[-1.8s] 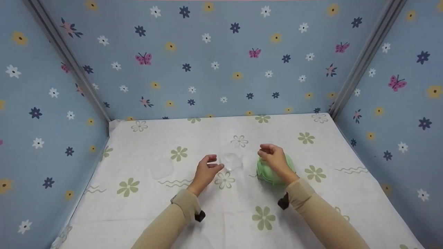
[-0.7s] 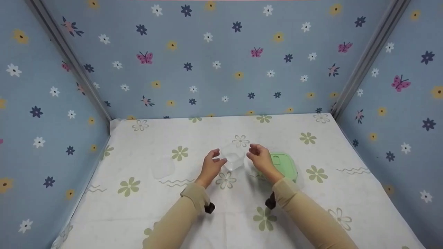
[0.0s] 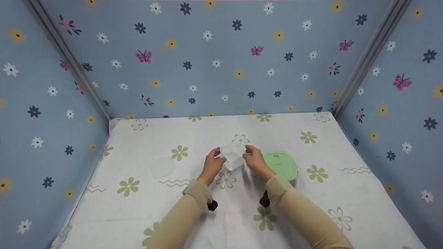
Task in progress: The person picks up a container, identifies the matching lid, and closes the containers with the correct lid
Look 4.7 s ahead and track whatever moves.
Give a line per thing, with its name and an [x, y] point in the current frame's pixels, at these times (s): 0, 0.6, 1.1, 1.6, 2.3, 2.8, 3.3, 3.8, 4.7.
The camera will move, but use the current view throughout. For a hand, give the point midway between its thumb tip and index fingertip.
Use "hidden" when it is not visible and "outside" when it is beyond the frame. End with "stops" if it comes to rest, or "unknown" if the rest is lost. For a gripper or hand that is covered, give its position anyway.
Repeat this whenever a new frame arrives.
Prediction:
small clear plastic container: [233, 156] [233, 157] [233, 159] [233, 163] [233, 170] [234, 179] [235, 184] stops
left hand: [218, 149] [218, 150] [218, 151] [218, 153] [218, 160] [219, 168] [220, 174] stops
right hand: [240, 147] [238, 149] [238, 152] [238, 155] [238, 165] [240, 176] [241, 183] [241, 186] [234, 178]

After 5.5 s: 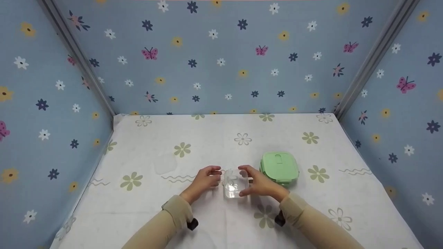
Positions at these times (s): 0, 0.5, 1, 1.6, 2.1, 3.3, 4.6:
left hand: [216, 169] [205, 167] [193, 165] [180, 160] [172, 157] [158, 155] [160, 158]

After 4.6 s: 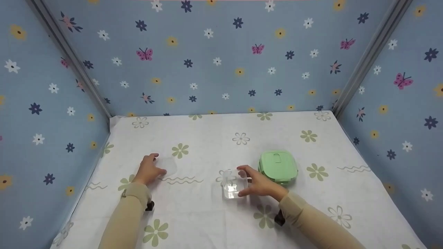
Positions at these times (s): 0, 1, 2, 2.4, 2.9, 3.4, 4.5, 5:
translucent white square lid: [166, 165] [175, 164] [183, 166] [187, 165] [194, 165] [199, 164] [218, 167] [225, 170]
left hand: [157, 160] [166, 159] [176, 162] [179, 161] [186, 160] [192, 159] [209, 163] [215, 167]
right hand: [232, 178] [233, 178] [233, 178] [233, 178] [233, 177] [234, 174] [237, 161] [237, 164]

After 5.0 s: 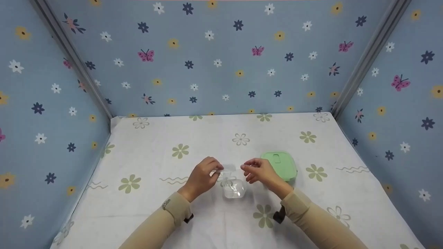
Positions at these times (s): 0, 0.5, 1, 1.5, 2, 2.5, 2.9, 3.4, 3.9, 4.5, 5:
translucent white square lid: [226, 169] [232, 172] [235, 171] [237, 170] [236, 170] [236, 170] [236, 172] [235, 174] [235, 179] stops
left hand: [216, 167] [221, 170] [227, 171] [231, 176] [228, 167] [220, 162] [220, 166] [220, 168] [220, 172] stops

